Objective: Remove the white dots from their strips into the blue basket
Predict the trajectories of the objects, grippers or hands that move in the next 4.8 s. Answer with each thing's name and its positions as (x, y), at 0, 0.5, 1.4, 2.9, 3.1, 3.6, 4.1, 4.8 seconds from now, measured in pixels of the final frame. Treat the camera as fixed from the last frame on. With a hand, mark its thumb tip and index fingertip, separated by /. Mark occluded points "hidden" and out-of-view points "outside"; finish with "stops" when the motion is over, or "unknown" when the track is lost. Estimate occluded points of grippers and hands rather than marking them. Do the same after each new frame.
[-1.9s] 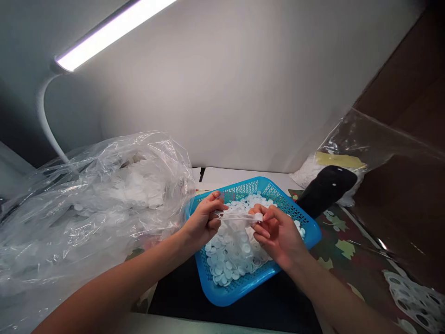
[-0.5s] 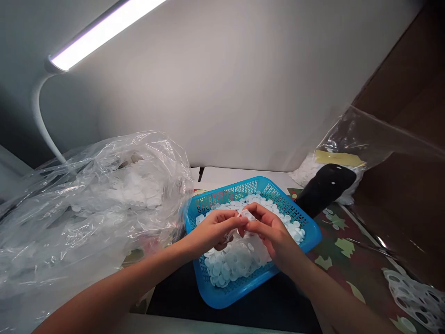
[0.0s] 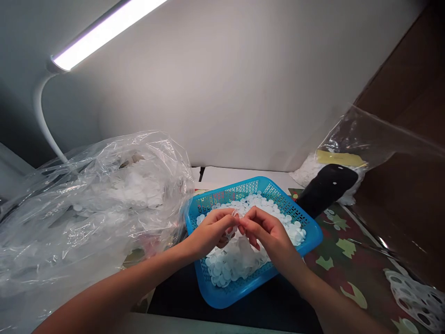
white perforated dot strip: (238, 238) (235, 238) (237, 238) (233, 243) (231, 241) (218, 228) (229, 244) (229, 245)
left hand: (240, 220)/(234, 232) (232, 220)/(225, 225) (237, 218)/(227, 227) (239, 211)/(223, 225) (235, 206)/(218, 217) (222, 196)/(208, 209) (238, 218)/(227, 232) (228, 219)/(218, 225)
right hand: (242, 218)/(248, 231) (241, 226)/(243, 235) (247, 213)/(250, 226) (234, 223)/(245, 235) (238, 223)/(241, 235) (248, 236)/(258, 242) (244, 214)/(252, 231) (240, 225)/(247, 235)

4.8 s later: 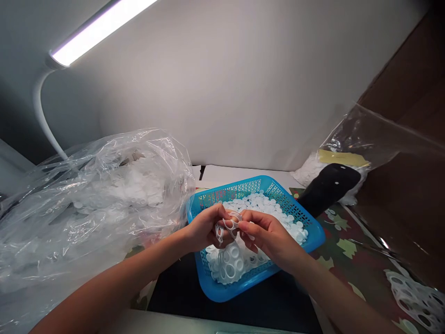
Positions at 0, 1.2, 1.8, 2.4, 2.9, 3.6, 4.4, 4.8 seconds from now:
white perforated dot strip: (229, 244) (224, 238) (226, 237) (225, 233) (222, 232) (220, 231) (221, 244) (219, 240)
left hand: (228, 217)/(218, 223) (220, 208)/(213, 212) (228, 214)/(220, 218) (222, 213)/(209, 214) (220, 213)/(215, 212) (219, 213)/(217, 213) (219, 232)/(231, 234) (211, 222)/(212, 219)
right hand: (241, 224)/(247, 234) (253, 233)/(256, 233) (241, 222)/(245, 227) (239, 229)/(245, 235) (243, 225)/(249, 231) (241, 228)/(248, 236) (237, 231)/(234, 240) (240, 237)/(244, 247)

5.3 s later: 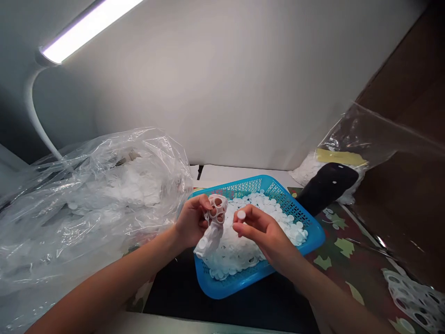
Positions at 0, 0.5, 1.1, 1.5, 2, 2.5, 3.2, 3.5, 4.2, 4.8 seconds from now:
white perforated dot strip: (213, 225) (229, 228) (236, 226) (238, 227) (240, 228) (232, 226) (228, 213) (231, 220) (225, 212) (228, 224)
left hand: (210, 207)/(207, 209) (230, 214)/(226, 208) (251, 220)/(238, 218) (248, 214)/(237, 218) (246, 214)/(233, 221) (240, 214)/(234, 216) (233, 203)/(229, 206) (240, 210)/(235, 215) (219, 200)/(219, 204) (227, 213)/(228, 219)
right hand: (238, 227)/(244, 228) (236, 220)/(245, 234) (249, 207)/(249, 222) (251, 205)/(256, 222) (249, 207)/(255, 216) (242, 210)/(244, 226) (247, 210)/(246, 223) (243, 212)/(239, 224) (248, 223)/(257, 239) (237, 218)/(239, 230)

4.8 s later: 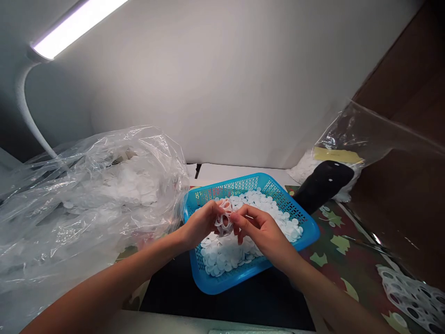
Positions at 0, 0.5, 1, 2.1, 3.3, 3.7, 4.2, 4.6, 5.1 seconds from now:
white perforated dot strip: (224, 222) (217, 209) (221, 218) (222, 219) (218, 225) (216, 222) (216, 229) (212, 216) (217, 230)
left hand: (223, 211)/(224, 217) (214, 198)/(214, 202) (219, 207)/(221, 213) (219, 206)/(218, 211) (233, 223)/(232, 221) (224, 216)/(225, 208) (233, 210)/(229, 215) (220, 193)/(218, 204) (232, 210)/(228, 220)
right hand: (233, 216)/(235, 228) (238, 227)/(247, 242) (236, 219)/(236, 237) (233, 224)/(237, 234) (230, 224)/(231, 232) (232, 230)/(237, 241) (231, 228)/(238, 238) (235, 246)/(244, 251) (230, 229)/(230, 244)

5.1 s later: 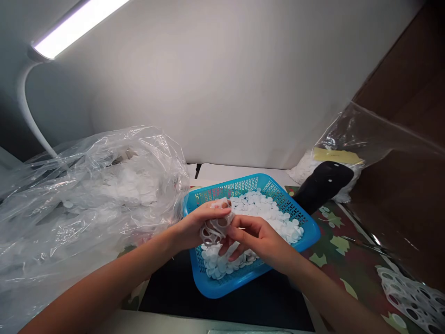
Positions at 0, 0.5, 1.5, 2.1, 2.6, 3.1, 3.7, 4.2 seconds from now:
white perforated dot strip: (217, 230) (217, 224) (215, 230) (220, 234) (220, 233) (232, 236) (220, 234) (216, 242)
left hand: (232, 210)/(228, 220) (225, 204)/(225, 203) (224, 205)/(224, 211) (217, 219)/(219, 212) (222, 215)/(218, 210) (238, 213)/(229, 230) (227, 201)/(209, 220) (232, 212)/(232, 239)
right hand: (230, 229)/(230, 244) (231, 224)/(250, 240) (237, 229)/(239, 236) (237, 221)/(238, 217) (237, 223)/(243, 222) (247, 207)/(249, 212) (236, 218)/(241, 241) (229, 234)/(230, 241)

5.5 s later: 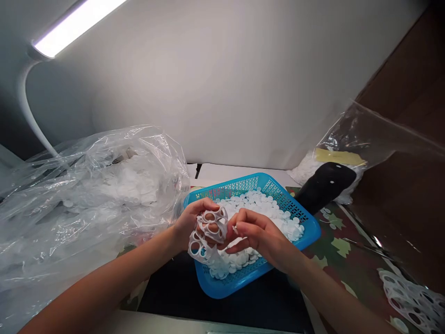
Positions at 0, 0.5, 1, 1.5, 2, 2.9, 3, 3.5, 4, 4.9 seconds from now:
white perforated dot strip: (209, 236) (214, 247) (214, 251) (214, 243) (216, 225) (209, 235) (208, 239) (213, 243) (210, 225) (210, 226)
left hand: (216, 206)/(204, 221) (224, 225)/(225, 248) (222, 234)/(220, 252) (221, 218)/(206, 230) (209, 196)/(196, 209) (212, 209)/(199, 222) (213, 212)/(199, 226) (219, 217)/(206, 232) (210, 198)/(196, 212) (209, 194)/(194, 208)
right hand: (238, 227)/(241, 236) (233, 228)/(229, 238) (231, 243)/(227, 243) (234, 232)/(234, 237) (248, 245)/(257, 245) (229, 225)/(232, 239) (227, 232)/(230, 245) (227, 242)/(225, 252) (232, 241)/(242, 244) (239, 252)/(249, 250)

